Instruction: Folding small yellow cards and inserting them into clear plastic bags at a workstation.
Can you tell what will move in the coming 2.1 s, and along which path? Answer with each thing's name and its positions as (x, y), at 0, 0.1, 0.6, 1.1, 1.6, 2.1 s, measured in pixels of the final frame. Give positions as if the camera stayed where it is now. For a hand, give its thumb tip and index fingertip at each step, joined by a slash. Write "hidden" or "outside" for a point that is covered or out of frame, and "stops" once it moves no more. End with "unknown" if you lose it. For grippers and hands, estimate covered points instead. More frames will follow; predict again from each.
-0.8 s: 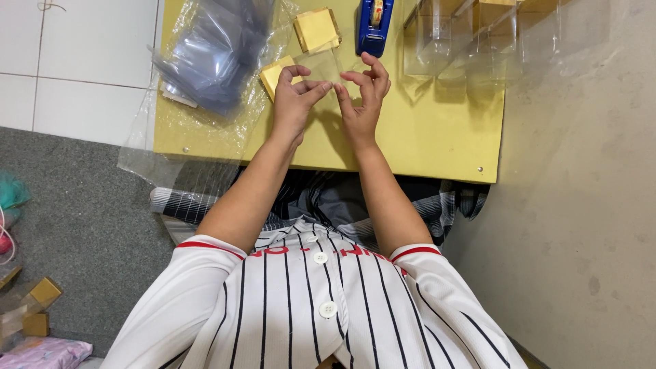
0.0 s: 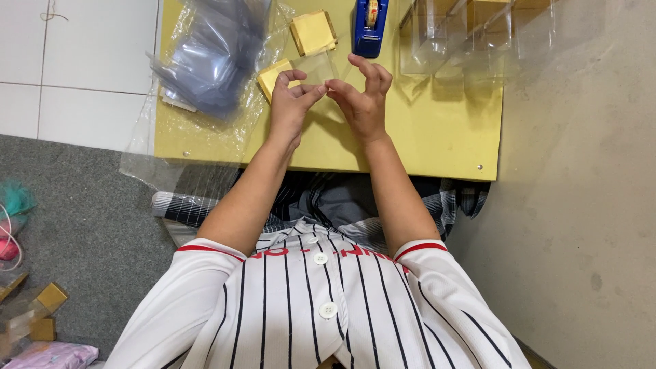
clear plastic folding box: (316, 74) (316, 74) (319, 66) (337, 76) (346, 69) (343, 55)
left hand: (320, 90)/(304, 77) (322, 90)/(306, 76) (320, 89)/(302, 73) (328, 101)/(335, 90) (341, 105)/(319, 59) (338, 98)/(319, 61)
right hand: (324, 89)/(327, 83) (326, 87)/(329, 83) (332, 88)/(367, 52) (357, 78)/(362, 56) (367, 75)/(372, 56) (370, 72)/(369, 55)

